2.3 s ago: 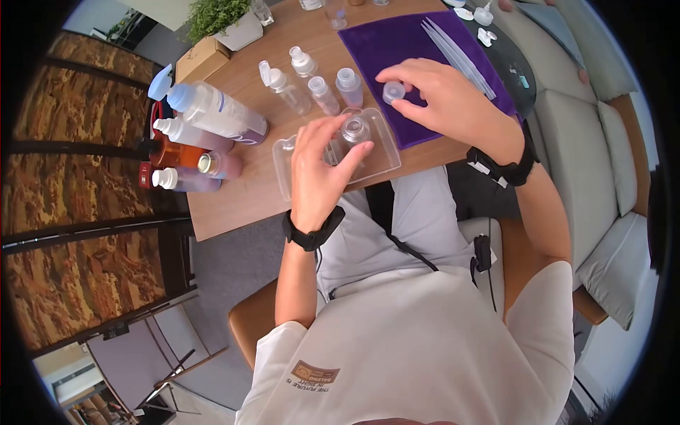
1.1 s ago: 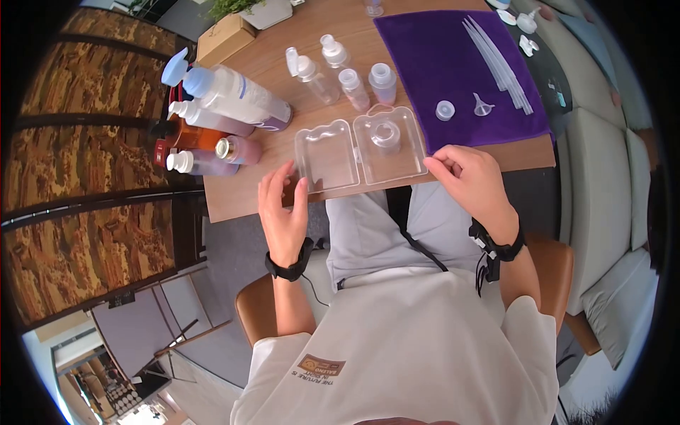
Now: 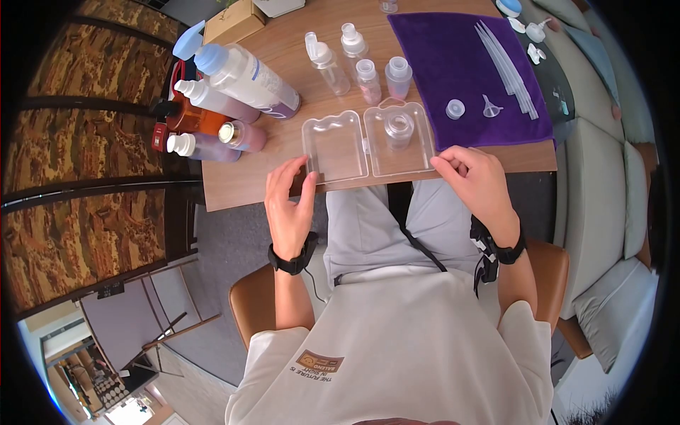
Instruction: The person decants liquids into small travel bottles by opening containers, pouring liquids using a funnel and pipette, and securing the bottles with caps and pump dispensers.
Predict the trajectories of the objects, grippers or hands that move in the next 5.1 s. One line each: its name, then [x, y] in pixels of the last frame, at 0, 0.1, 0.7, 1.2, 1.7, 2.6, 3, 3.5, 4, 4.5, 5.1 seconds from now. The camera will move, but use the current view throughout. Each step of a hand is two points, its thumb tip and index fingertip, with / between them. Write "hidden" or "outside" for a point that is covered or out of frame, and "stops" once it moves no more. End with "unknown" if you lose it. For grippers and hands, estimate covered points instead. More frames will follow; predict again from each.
small clear plastic funnel: [491, 107] [491, 107] [491, 107] [491, 107] [491, 107] [491, 107] [491, 107] [491, 107] [455, 104] [405, 118] [399, 121]
large amber bottle: [198, 119] [198, 119] [198, 119] [198, 119] [198, 119] [197, 114] [156, 132] [158, 232] [250, 214] [273, 205] [273, 182]
black pump dispenser with dip tube: [166, 108] [166, 108] [166, 108] [166, 108] [166, 108] [166, 105] [111, 140] [114, 251] [202, 226] [234, 206] [244, 152]
left hand: [311, 176]/[305, 159] [311, 176]/[305, 159] [310, 176]/[304, 159] [309, 177]/[301, 160] [180, 198]/[175, 184] [191, 128]/[183, 97] [140, 144]/[128, 134] [152, 246]/[127, 221] [258, 238]/[213, 192] [285, 228]/[241, 180] [297, 214]/[239, 150]
right hand: [436, 162]/[444, 165] [436, 162]/[444, 165] [436, 161]/[445, 166] [437, 161]/[445, 161] [445, 158]/[450, 163] [490, 172]/[489, 177] [507, 146]/[509, 145] [506, 113]/[507, 105] [474, 109]/[470, 115] [427, 119]/[426, 127] [375, 128]/[373, 97]

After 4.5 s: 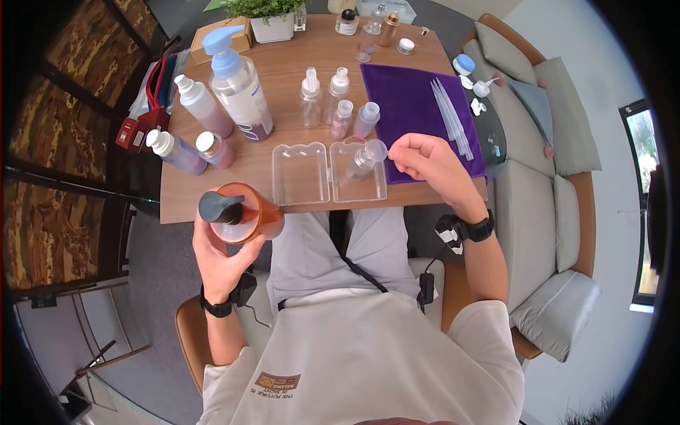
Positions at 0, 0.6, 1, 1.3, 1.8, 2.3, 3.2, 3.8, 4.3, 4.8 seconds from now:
large amber bottle: [249, 216] [266, 189] [302, 150] [303, 146] [305, 141] [310, 141] [298, 140] stops
black pump dispenser with dip tube: [219, 208] [258, 152] [306, 97] [303, 92] [303, 90] [307, 84] [320, 49] [391, 6] [443, 20] [471, 99]
left hand: [261, 239]/[220, 187] [289, 219]/[239, 154] [330, 165]/[273, 118] [332, 163]/[281, 114] [332, 154]/[282, 107] [333, 148]/[283, 103] [326, 152]/[278, 108] [322, 154]/[275, 113] [323, 154]/[278, 115] [324, 157]/[281, 117]
right hand: [393, 153]/[390, 160] [374, 151]/[373, 129] [289, 142]/[310, 73] [306, 140]/[309, 41] [308, 135]/[309, 31] [300, 135]/[308, 35] [321, 90]/[319, 26] [386, 39]/outside [488, 36]/outside [465, 108]/[474, 80]

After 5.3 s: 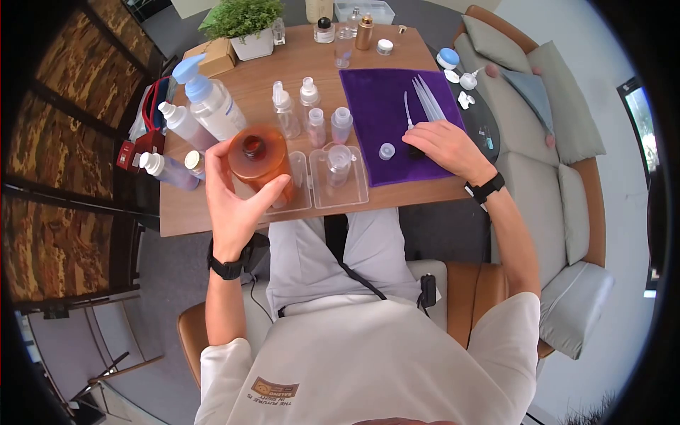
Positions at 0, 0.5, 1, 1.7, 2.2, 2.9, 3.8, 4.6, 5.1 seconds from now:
large amber bottle: [262, 163] [260, 170] [280, 164] [294, 158] [298, 155] [298, 149] [298, 147] stops
left hand: [284, 176]/[241, 139] [283, 187]/[241, 144] [298, 184]/[267, 139] [303, 178]/[296, 128] [304, 175]/[307, 126] [300, 176]/[312, 122] [295, 171]/[314, 123] [297, 168]/[320, 121] [298, 168]/[323, 120]
right hand: [426, 147]/[408, 136] [435, 143]/[421, 127] [360, 152]/[364, 177] [358, 152]/[362, 174] stops

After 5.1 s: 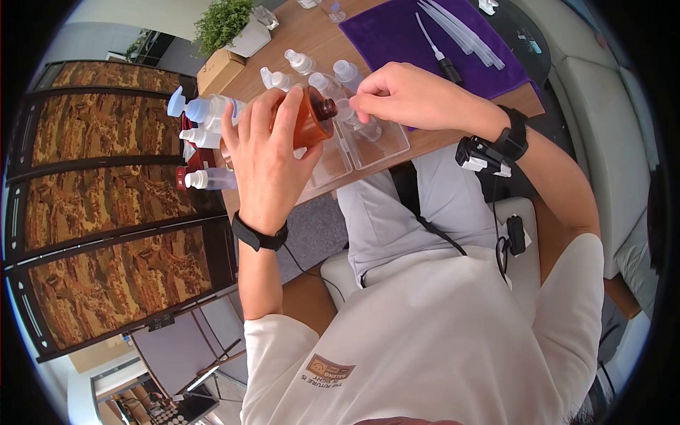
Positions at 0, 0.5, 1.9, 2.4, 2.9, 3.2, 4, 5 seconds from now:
large amber bottle: [297, 119] hidden [296, 116] [297, 116] [296, 123] [284, 133] [288, 143] [290, 144]
right hand: [352, 106]/[373, 122] [353, 105]/[374, 121] [353, 105]/[374, 120] [353, 106]/[374, 121] [354, 108]/[375, 124] [351, 108]/[375, 124] [444, 110]/[447, 120] [440, 117]/[442, 121]

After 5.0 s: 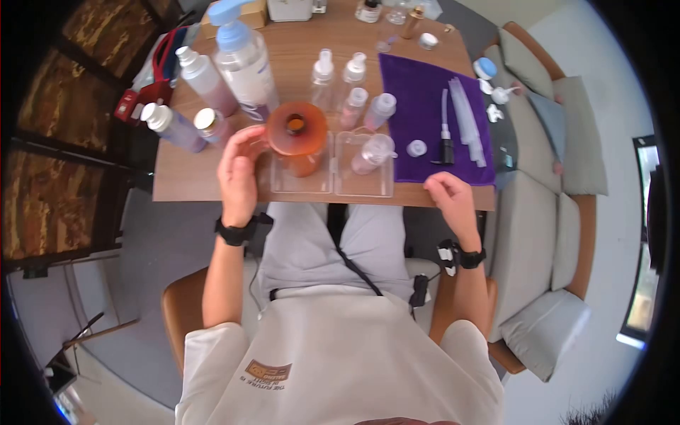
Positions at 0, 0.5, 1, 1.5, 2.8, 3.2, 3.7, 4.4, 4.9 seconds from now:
small translucent bottle cap: [416, 148] [416, 148] [446, 105] [309, 111] [413, 149] stops
black pump dispenser with dip tube: [446, 152] [446, 152] [446, 152] [446, 152] [446, 152] [445, 155] [486, 112] outside [321, 74]
left hand: [237, 159]/[258, 128] [257, 145]/[270, 135] [285, 164]/[275, 125] [295, 171]/[280, 122] stops
right hand: [426, 183]/[424, 186] [421, 159]/[418, 140] [444, 109]/[446, 99] [321, 123]/[292, 104] [442, 146]/[442, 132] [458, 158]/[443, 147] [480, 121]/[492, 100] [464, 39]/outside [317, 107]/[299, 39]

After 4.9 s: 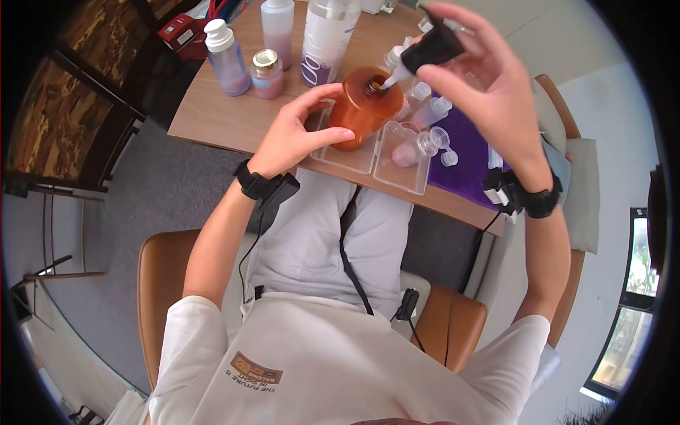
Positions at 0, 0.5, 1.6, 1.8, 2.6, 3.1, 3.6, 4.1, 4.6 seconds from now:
black pump dispenser with dip tube: [432, 49] [388, 67] [394, 77] [390, 74] stops
left hand: [350, 135]/[345, 88] [350, 135]/[345, 89] [350, 139]/[346, 90] [349, 139]/[345, 89] [351, 138]/[347, 89] [351, 138]/[347, 89] [351, 139]/[347, 90] [346, 140]/[336, 82] [382, 136]/[360, 50]
right hand: [429, 71]/[429, 12] [385, 92]/[383, 32] [392, 98]/[378, 21] [390, 102]/[374, 27] [391, 93]/[379, 18] [390, 97]/[377, 20] [435, 89]/[437, 26] [492, 168]/[488, 155] [483, 173]/[477, 163]

